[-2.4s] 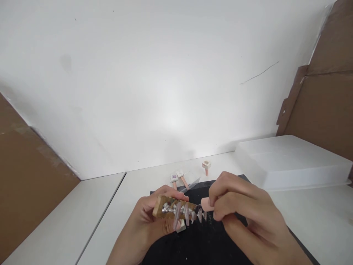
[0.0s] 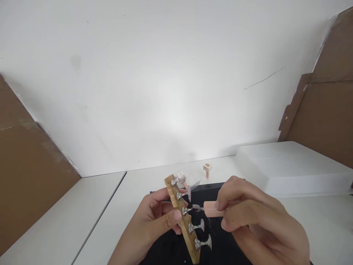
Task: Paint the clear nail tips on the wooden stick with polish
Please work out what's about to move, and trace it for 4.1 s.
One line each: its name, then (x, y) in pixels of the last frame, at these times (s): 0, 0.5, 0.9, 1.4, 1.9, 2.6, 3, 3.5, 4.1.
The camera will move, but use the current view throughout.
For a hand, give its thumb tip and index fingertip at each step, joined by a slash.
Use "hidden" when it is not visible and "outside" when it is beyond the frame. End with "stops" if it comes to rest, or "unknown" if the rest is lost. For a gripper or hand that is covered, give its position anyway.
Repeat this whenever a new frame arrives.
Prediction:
pink nail polish brush cap: (212, 209) (214, 208) (215, 210) (218, 211) (218, 212) (209, 216) (212, 219) (210, 215) (214, 215)
left hand: (185, 211)/(191, 195) (183, 216)/(188, 197) (184, 215)/(189, 196) (182, 215)/(187, 197) (186, 214)/(190, 195) (176, 217)/(182, 197) (185, 219)/(190, 206) (180, 229)/(187, 203) (186, 222)/(192, 199)
right hand: (237, 211)/(230, 241) (234, 210)/(230, 238) (235, 214)/(229, 241) (236, 212)/(233, 240) (237, 213)/(234, 242) (229, 216)/(222, 231) (233, 220)/(227, 235) (231, 220)/(220, 233) (235, 217)/(227, 238)

